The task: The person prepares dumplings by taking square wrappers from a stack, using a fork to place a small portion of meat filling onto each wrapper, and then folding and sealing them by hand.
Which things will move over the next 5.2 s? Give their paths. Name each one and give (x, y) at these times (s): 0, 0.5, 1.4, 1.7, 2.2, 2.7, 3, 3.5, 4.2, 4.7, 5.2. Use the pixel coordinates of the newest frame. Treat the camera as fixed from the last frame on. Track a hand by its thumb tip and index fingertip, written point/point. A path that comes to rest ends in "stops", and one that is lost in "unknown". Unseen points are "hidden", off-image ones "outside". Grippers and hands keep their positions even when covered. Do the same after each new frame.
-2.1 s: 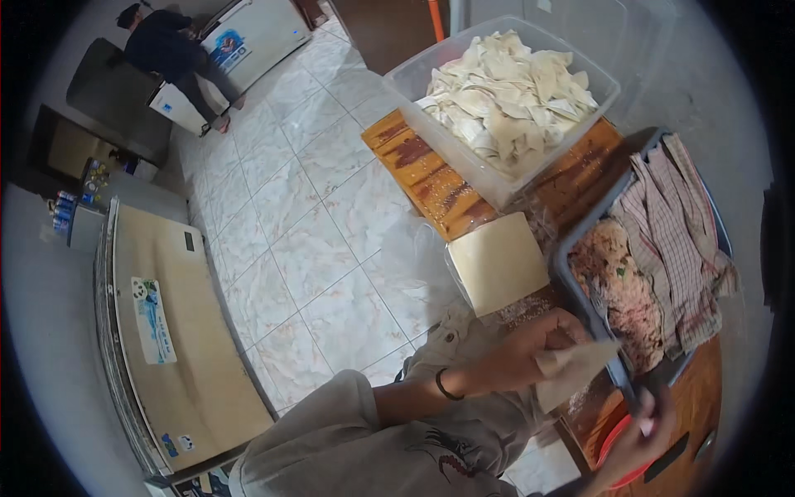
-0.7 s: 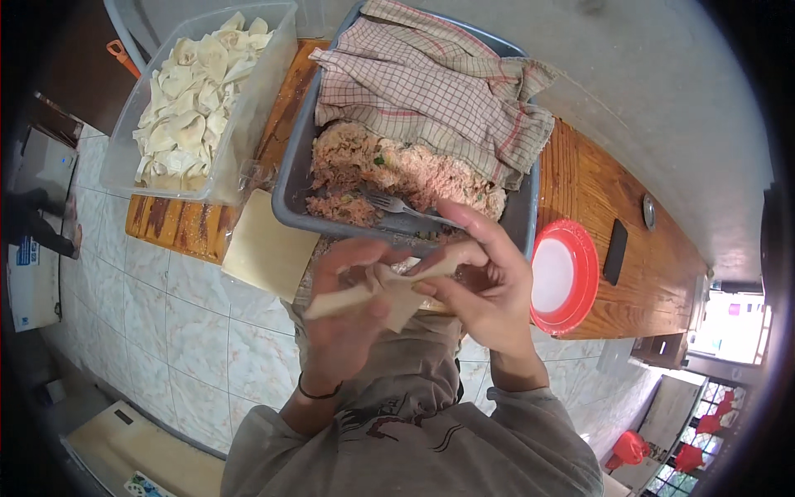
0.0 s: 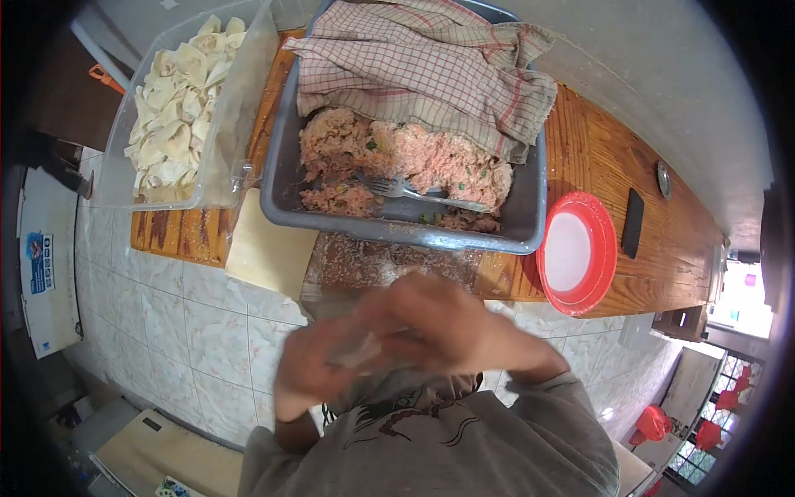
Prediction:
metal fork: (429, 198) (402, 179) (456, 171) (469, 172) (398, 273) (448, 322) (409, 276) (425, 282) (423, 260) (476, 186) (479, 183)
square dumpling wrapper: (270, 246) (270, 246) (269, 252) (221, 275) (320, 280) (321, 287) (323, 270) (337, 281) (348, 259) (348, 265) (398, 323)
left hand: (363, 349)/(356, 318) (297, 270)/(257, 228) (259, 257)/(255, 254) (188, 314)/(193, 281) (258, 249)/(320, 187) (234, 263)/(318, 187) (235, 306)/(267, 231) (243, 271)/(321, 210) (372, 281)/(344, 237) (368, 293)/(335, 239) (282, 272)/(376, 215)
right hand: (386, 349)/(370, 330) (419, 196)/(425, 196) (451, 195)/(450, 188) (464, 194)/(455, 192) (418, 287)/(398, 268) (448, 338)/(419, 308) (437, 309)/(406, 274) (433, 298)/(423, 278) (432, 278)/(426, 264) (487, 217)/(480, 199) (424, 291)/(423, 188)

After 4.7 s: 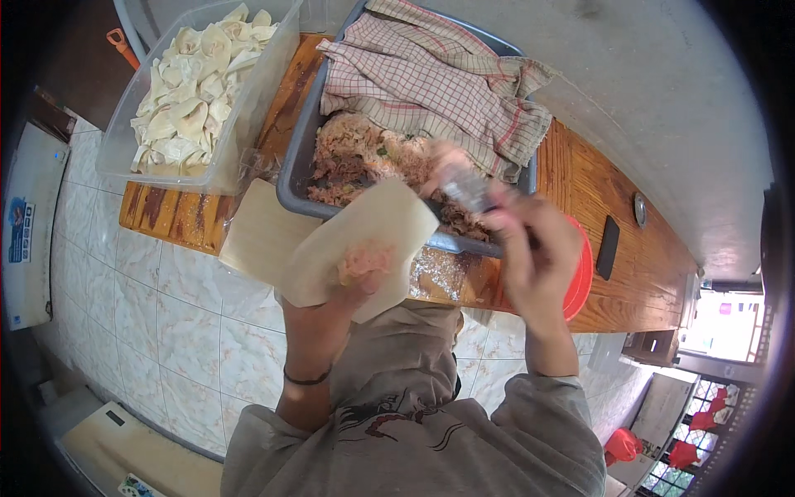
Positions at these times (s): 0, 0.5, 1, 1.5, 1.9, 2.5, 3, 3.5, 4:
square dumpling wrapper: (361, 252) (405, 309) (425, 294) (366, 305) (384, 280) (410, 255) (420, 315) (401, 312) (392, 299)
left hand: (377, 282)/(346, 230) (298, 252)/(394, 208) (389, 216)/(464, 210) (290, 260)/(381, 232) (304, 251)/(371, 213) (438, 280)/(423, 227) (364, 308)/(366, 273) (413, 298)/(395, 270) (421, 279)/(410, 263)
right hand: (493, 218)/(490, 200) (443, 272)/(456, 180) (524, 294)/(537, 279) (411, 314)/(415, 195) (399, 207)/(393, 126) (448, 281)/(462, 262) (478, 311)/(489, 257) (505, 276)/(521, 260) (443, 320)/(454, 251)

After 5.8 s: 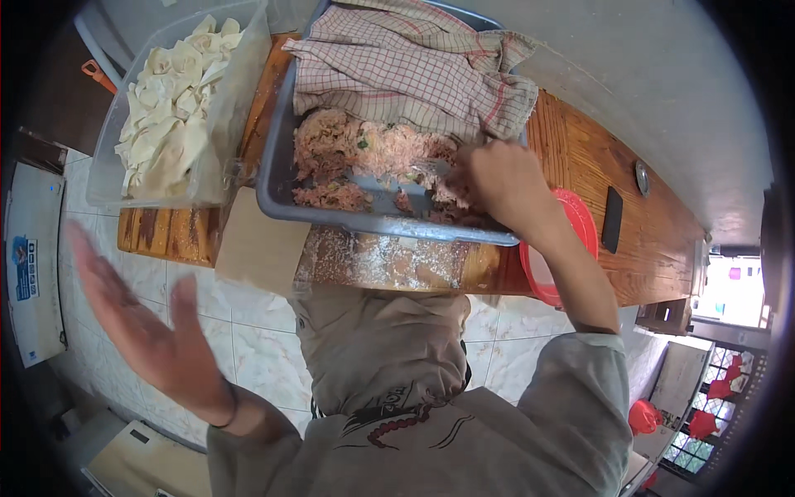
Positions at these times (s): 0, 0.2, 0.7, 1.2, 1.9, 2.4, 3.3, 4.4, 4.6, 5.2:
metal fork: (478, 168) (484, 152) (448, 163) (453, 167) (452, 175) (451, 181) (469, 200) (437, 254) (435, 256) (457, 195)
square dumpling wrapper: (261, 246) (261, 246) (261, 246) (257, 238) (258, 249) (203, 317) (241, 304) (314, 275) (342, 271) (314, 309)
left hand: (187, 271)/(122, 227) (287, 273)/(266, 231) (303, 257)/(277, 219) (290, 257)/(284, 252) (227, 262)/(230, 248) (185, 331)/(182, 311) (289, 303)/(219, 260) (280, 244)/(350, 181) (290, 247)/(353, 201) (274, 287)/(322, 246)
right hand: (456, 181)/(471, 167) (465, 170)/(468, 163) (430, 174)/(432, 168) (444, 171)/(443, 168) (437, 180)/(440, 178) (452, 177)/(456, 180) (481, 187)/(482, 184) (471, 293)/(438, 260) (457, 282)/(428, 255) (489, 199)/(481, 175)

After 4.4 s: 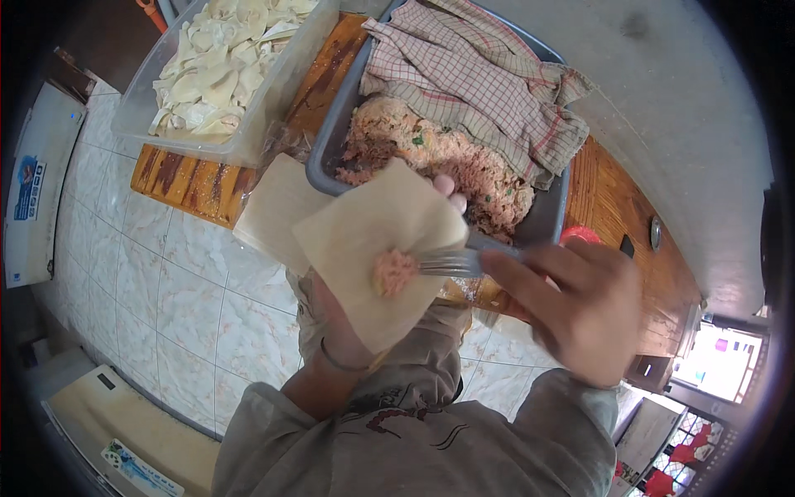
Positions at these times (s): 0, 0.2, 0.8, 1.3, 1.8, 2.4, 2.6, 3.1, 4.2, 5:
metal fork: (478, 262) (476, 264) (501, 211) (479, 191) stops
square dumpling wrapper: (379, 252) (394, 257) (340, 289) (436, 294) (441, 292) (406, 297) (409, 292) (426, 251) (420, 290) (444, 257)
left hand: (345, 211)/(426, 168) (343, 217)/(413, 189) (304, 256)/(363, 226) (448, 304)/(455, 239) (401, 221)/(477, 214) (349, 232)/(431, 205) (330, 247)/(406, 212) (345, 223)/(443, 194) (433, 285)/(431, 267) (446, 257)/(439, 243)
right hand: (517, 306)/(500, 268) (509, 293)/(494, 260) (540, 222)/(539, 198) (560, 299)/(579, 282) (474, 312)/(488, 242) (492, 247)/(500, 187) (453, 234)/(450, 187) (486, 270)/(494, 248) (449, 291)/(441, 262) (484, 258)/(501, 189)

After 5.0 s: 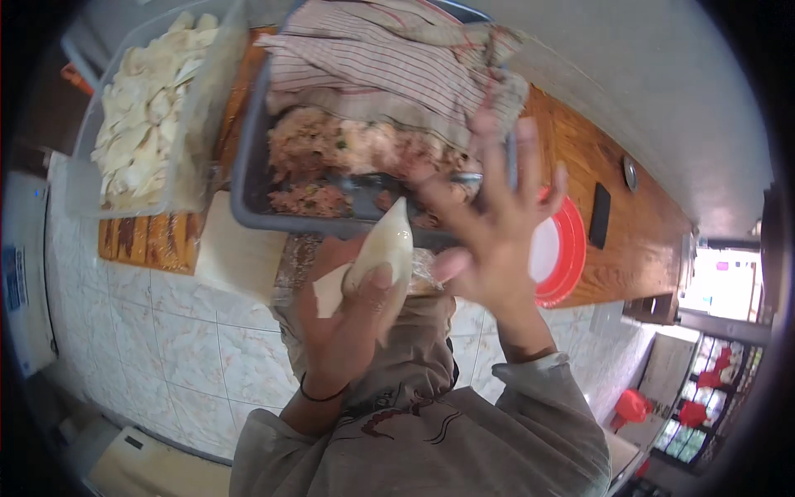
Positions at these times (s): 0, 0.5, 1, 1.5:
square dumpling wrapper: (376, 271) (383, 286) (401, 278) (289, 362)
left hand: (381, 269)/(374, 254) (388, 282)/(382, 239) (380, 286)/(377, 266) (281, 373)/(280, 330)
right hand: (413, 265)/(428, 178) (432, 251)/(438, 172) (420, 276)/(415, 235) (398, 310)/(388, 277)

